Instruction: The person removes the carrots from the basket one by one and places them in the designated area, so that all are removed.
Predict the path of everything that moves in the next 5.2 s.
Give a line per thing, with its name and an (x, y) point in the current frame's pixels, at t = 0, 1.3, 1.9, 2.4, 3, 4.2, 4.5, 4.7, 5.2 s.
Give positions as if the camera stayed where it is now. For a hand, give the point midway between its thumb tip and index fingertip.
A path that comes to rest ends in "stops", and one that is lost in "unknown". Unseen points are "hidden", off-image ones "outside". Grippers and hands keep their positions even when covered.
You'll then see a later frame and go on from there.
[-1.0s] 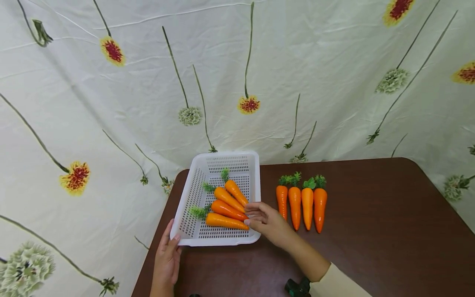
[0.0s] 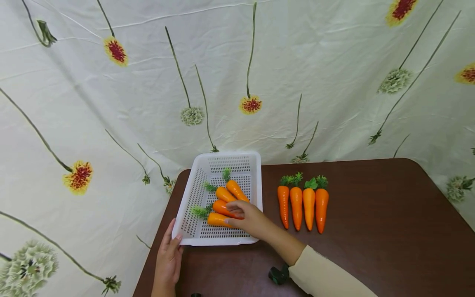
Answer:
light orange toy carrot: (224, 221) (220, 219) (220, 220) (219, 225) (213, 233) (213, 232) (213, 229) (213, 226) (214, 218)
right hand: (216, 212) (206, 217) (205, 220) (204, 224) (204, 228) (204, 228) (205, 225) (205, 222) (206, 214)

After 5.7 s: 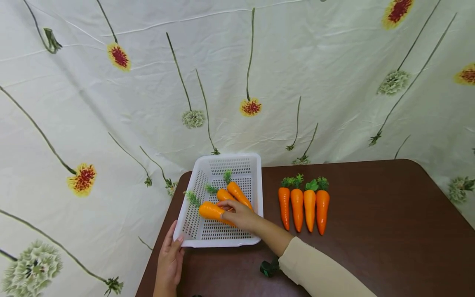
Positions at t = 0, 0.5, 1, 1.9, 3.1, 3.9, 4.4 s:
light orange toy carrot: (216, 213) (224, 204) (236, 199) (266, 194) (313, 201) (339, 209) (340, 210)
right hand: (209, 210) (218, 201) (230, 196) (258, 191) (305, 197) (331, 206) (333, 208)

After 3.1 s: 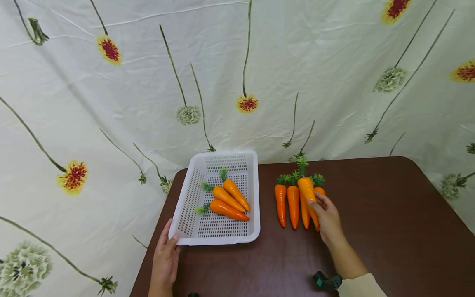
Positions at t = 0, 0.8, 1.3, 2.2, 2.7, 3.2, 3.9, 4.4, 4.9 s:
light orange toy carrot: (309, 198) (335, 206) (335, 207) (331, 210) stops
right hand: (301, 195) (327, 203) stops

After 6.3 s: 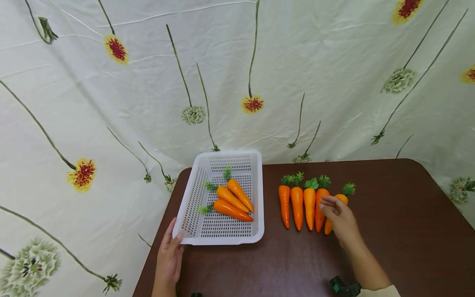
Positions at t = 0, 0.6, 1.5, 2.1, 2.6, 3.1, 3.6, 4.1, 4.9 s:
right hand: (311, 199) (292, 202) (264, 207) (248, 210) (236, 208) (227, 204) (220, 201) (213, 203) (212, 207)

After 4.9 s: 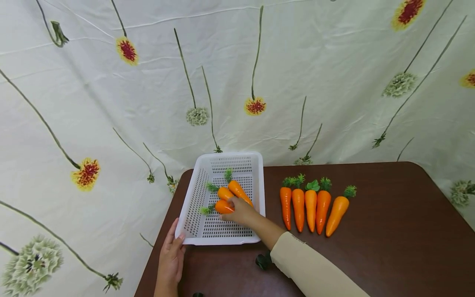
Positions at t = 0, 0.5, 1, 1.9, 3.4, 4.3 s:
dark orange toy carrot: (227, 209) (227, 210) (225, 218) (223, 223) (217, 209) (220, 194)
right hand: (214, 208) (213, 211) (213, 218) (215, 224) (209, 211) (213, 196)

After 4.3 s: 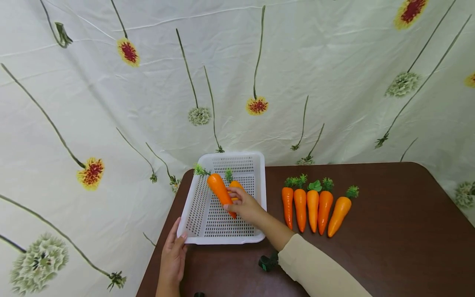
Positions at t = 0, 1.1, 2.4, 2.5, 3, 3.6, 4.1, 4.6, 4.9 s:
dark orange toy carrot: (222, 193) (240, 186) (281, 187) (283, 188) (295, 194) (315, 197) (333, 199) (348, 202) (354, 208)
right hand: (215, 196) (234, 192) (273, 194) (276, 195) (287, 201) (306, 205) (322, 207) (336, 209) (342, 213)

